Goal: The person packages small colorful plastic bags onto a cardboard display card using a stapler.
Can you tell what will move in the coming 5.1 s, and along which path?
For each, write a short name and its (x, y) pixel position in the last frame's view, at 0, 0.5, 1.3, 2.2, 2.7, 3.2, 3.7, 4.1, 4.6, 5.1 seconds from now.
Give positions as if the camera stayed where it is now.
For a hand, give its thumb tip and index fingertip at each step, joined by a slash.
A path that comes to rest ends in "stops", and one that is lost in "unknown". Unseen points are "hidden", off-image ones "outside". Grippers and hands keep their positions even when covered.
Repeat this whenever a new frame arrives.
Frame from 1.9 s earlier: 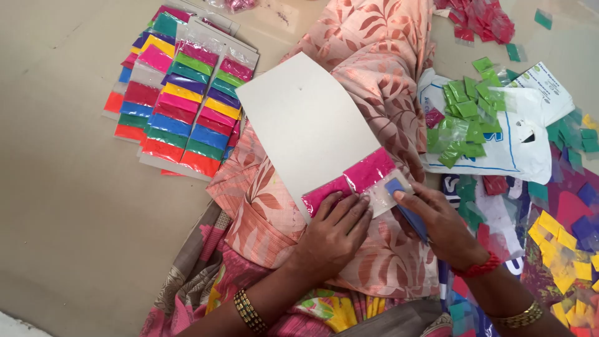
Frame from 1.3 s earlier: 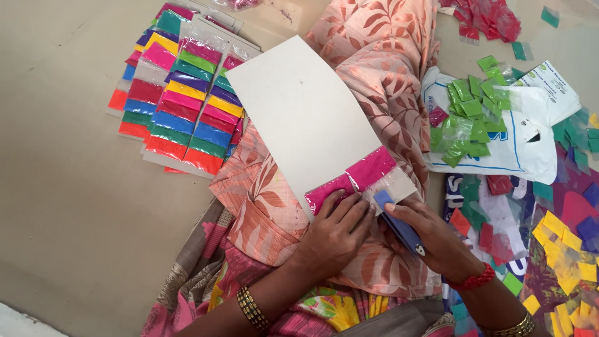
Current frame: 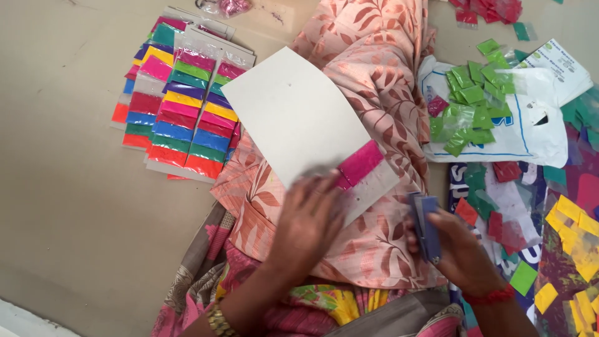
blue stapler: (426, 227) (401, 209) (391, 213) (380, 218) (380, 217) (379, 217) (379, 214) (379, 215) (377, 213) (379, 209)
magenta powder packet: (337, 185) (330, 191) (328, 193) (328, 193) (327, 197) (325, 196) (326, 193) stops
left hand: (342, 214)/(338, 189) (329, 228)/(324, 196) (327, 225)/(325, 195) (325, 222)/(324, 194) (319, 216)/(315, 182) (310, 218)/(319, 196) (316, 241)/(327, 218) (316, 239)/(326, 215) stops
right hand: (433, 214)/(407, 202) (382, 201)/(386, 195) (370, 207)/(370, 196) (360, 210)/(364, 202) (358, 211)/(363, 206) (357, 211)/(363, 205) (357, 207)/(361, 201) (358, 206)/(363, 205) (357, 205)/(359, 197) (359, 203)/(361, 195)

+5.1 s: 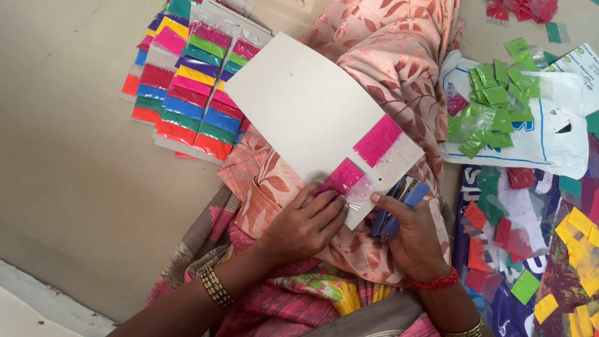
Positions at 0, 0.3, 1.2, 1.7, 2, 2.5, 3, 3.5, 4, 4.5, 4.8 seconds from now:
blue stapler: (400, 206) (399, 207) (403, 227) (401, 227) (398, 221) (389, 214) (387, 215) (382, 217) (385, 223) (379, 227) (379, 226)
right hand: (378, 198)/(381, 190) (378, 197)/(382, 182) (410, 198)/(385, 218) (399, 201)/(378, 224) (390, 195)/(376, 219) (376, 194)/(375, 216) (375, 193)/(372, 208) (367, 216)/(361, 200) (377, 198)/(369, 225) (375, 232)/(356, 208) (363, 202)/(373, 233)

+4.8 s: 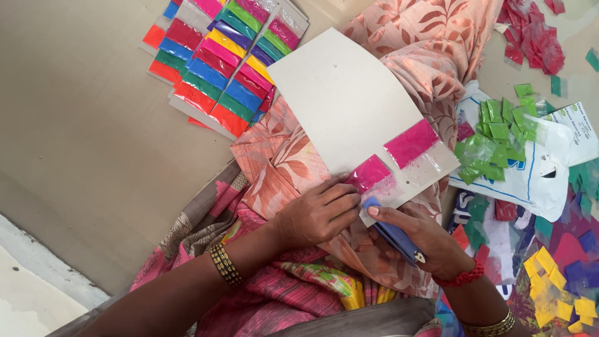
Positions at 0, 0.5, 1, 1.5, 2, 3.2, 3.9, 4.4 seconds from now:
grey cardboard display card: (358, 124) (359, 119) (363, 120) (372, 128) (385, 120) (386, 129) (416, 145) (440, 178)
blue stapler: (394, 232) (394, 230) (402, 234) (407, 240) (419, 234) (475, 272) (474, 300) (474, 300)
magenta powder packet: (371, 177) (369, 177) (374, 176) (375, 177) (380, 174) (354, 181) (366, 172) (336, 150)
left hand: (345, 224)/(354, 208) (354, 208)/(345, 189) (350, 218)/(376, 196) (354, 222)/(380, 201) (357, 200)/(364, 167) (360, 147)/(362, 126) (384, 140)/(387, 129) (371, 144)/(374, 135)
right hand: (377, 207)/(379, 239) (379, 236)/(368, 215) (387, 228)/(373, 212) (385, 223)/(374, 220) (388, 212)/(383, 232) (446, 261)/(468, 268) (464, 250)/(476, 246) (514, 229)/(504, 217)

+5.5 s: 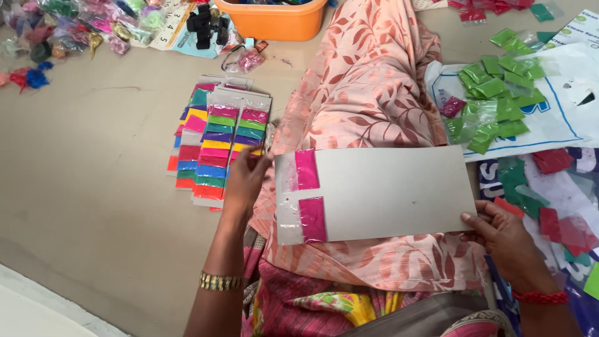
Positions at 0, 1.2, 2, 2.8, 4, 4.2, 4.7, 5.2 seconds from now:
grey cardboard display card: (376, 194) (389, 195) (390, 202) (353, 202) (340, 206) (359, 210) (380, 204) (368, 202)
magenta powder packet: (303, 170) (312, 176) (318, 173) (305, 173) (290, 181) (306, 181) (314, 176) (307, 175)
left hand: (270, 154)/(266, 149) (300, 185)/(298, 170) (304, 177)/(302, 165) (294, 181)/(287, 171) (279, 192)/(273, 178) (294, 189)/(290, 174) (302, 183)/(294, 170) (292, 184)/(276, 171)
right hand: (466, 215)/(458, 207) (479, 214)/(471, 208) (479, 224)/(469, 221) (470, 214)/(463, 210) (462, 263)/(462, 256) (475, 245)/(449, 254) (482, 261)/(481, 275) (470, 260)/(464, 261)

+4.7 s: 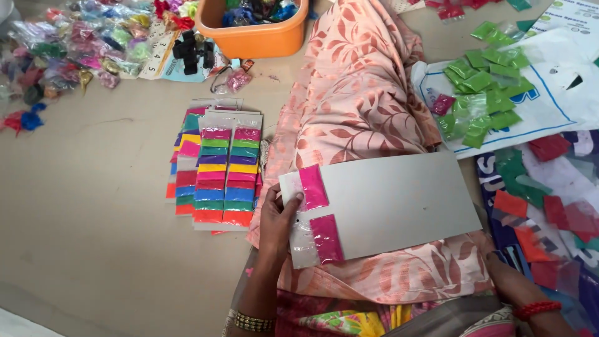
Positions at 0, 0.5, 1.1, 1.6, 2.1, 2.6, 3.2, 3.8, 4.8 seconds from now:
grey cardboard display card: (379, 208) (367, 207) (334, 211) (344, 212) (364, 212) (356, 215) (351, 213) (353, 216) (361, 210)
magenta powder packet: (311, 187) (304, 187) (285, 192) (290, 190) (299, 196) (297, 196) (294, 195) (303, 200) (303, 200)
green powder packet: hidden hidden hidden hidden hidden (467, 125) (360, 177) (366, 211) (348, 242)
left hand: (299, 195)/(291, 183) (291, 197)/(274, 186) (274, 202)/(258, 191) (280, 197)/(265, 183) (287, 203)/(273, 188) (286, 205)/(271, 191) (283, 203)/(267, 185) (306, 232)/(289, 208) (328, 273)/(320, 261)
right hand: (487, 254)/(488, 268) (476, 255)/(470, 255) (469, 265)/(465, 257) (472, 203)/(468, 201) (457, 142)/(482, 146) (478, 117)/(483, 116) (369, 174)/(366, 164) (373, 209)/(371, 195) (358, 240)/(355, 225)

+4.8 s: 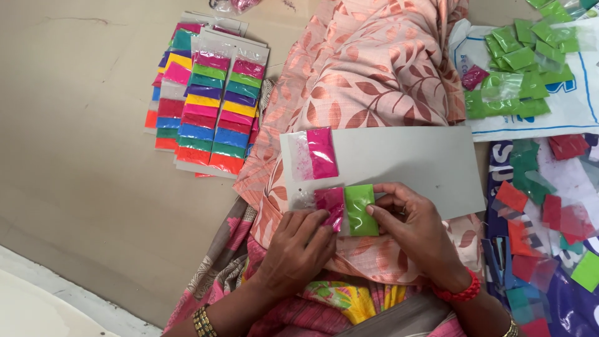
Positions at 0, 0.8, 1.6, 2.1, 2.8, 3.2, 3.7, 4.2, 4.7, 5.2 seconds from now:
grey cardboard display card: (384, 178) (389, 173) (382, 157) (366, 145) (367, 141) (369, 140) (370, 139) (376, 133) stops
magenta powder packet: (318, 154) (318, 154) (310, 146) (309, 128) stops
green powder packet: (359, 210) (356, 209) (351, 195) (353, 177) (349, 178) (349, 177) (351, 175) (352, 161) (348, 170) (348, 171)
left hand: (333, 241)/(328, 227) (335, 244)/(335, 228) (339, 231)/(335, 215) (344, 211)/(339, 195) (343, 212)/(338, 195) (341, 212)/(337, 196) (340, 216)/(339, 195) (345, 207)/(350, 175) (334, 203)/(338, 182) (325, 205)/(325, 190)
right hand: (372, 210)/(371, 192) (363, 211)/(363, 190) (475, 149)/(474, 139) (409, 155)/(408, 137) (357, 189)/(355, 168) (356, 189)/(355, 167) (364, 206)/(359, 184) (368, 211)/(357, 180) (367, 211)/(357, 179) (368, 205)/(357, 179)

